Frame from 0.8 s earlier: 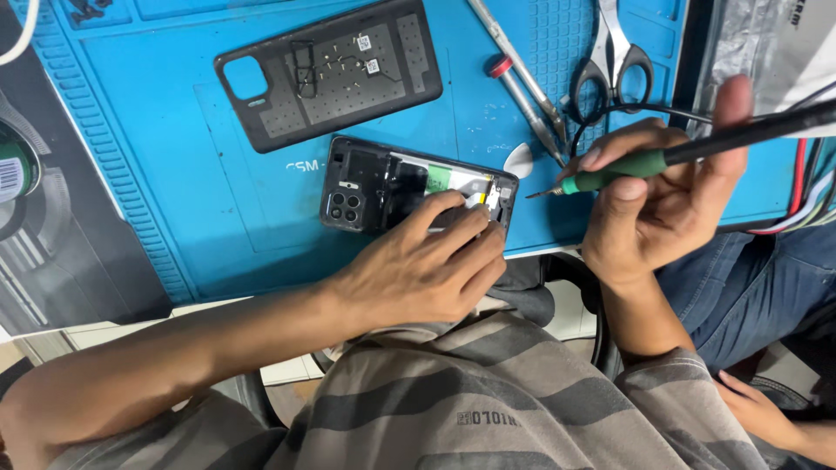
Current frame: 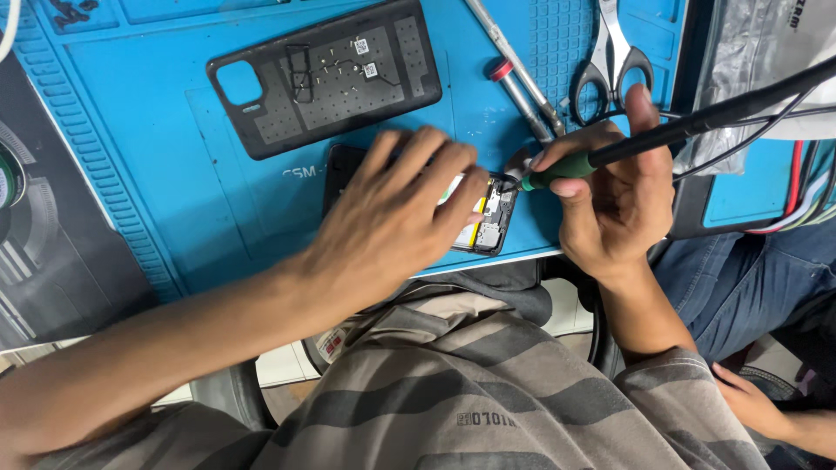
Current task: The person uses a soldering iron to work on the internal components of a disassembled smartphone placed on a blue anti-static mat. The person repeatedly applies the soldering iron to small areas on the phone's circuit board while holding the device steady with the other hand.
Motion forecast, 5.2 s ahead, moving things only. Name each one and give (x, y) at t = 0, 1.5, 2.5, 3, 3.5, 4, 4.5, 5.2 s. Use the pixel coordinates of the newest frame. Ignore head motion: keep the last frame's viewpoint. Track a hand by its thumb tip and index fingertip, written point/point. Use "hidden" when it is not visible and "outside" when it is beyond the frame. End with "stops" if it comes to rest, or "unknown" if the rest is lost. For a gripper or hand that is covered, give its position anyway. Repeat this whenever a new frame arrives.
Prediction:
soldering iron with green grip and black handle: (604, 157) (595, 178) (569, 176) (576, 174) (610, 168) (615, 163) (620, 169) (613, 170)
solder wire tube with red cap: (524, 103) (503, 95) (519, 86) stops
left hand: (449, 214)/(464, 177) (607, 215)/(626, 151) (562, 214)/(579, 159) (561, 213)/(570, 155) (586, 207)/(604, 160) (598, 201)/(610, 153) (589, 205)/(607, 155) (587, 209)/(603, 154)
right hand: (556, 183)/(643, 97) (563, 162)/(543, 137) (590, 203)/(596, 169) (505, 262)/(528, 239) (499, 241)/(517, 237) (497, 238)/(514, 233) (493, 240)/(514, 233) (502, 236)/(520, 233)

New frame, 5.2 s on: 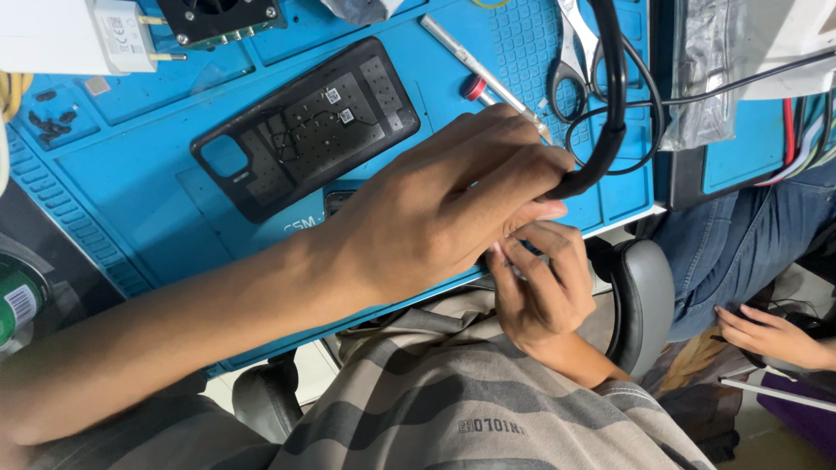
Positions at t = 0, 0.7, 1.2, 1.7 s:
right hand: (491, 240)/(508, 237) (476, 252)/(491, 238) (495, 249)/(501, 232) (494, 250)/(501, 236)

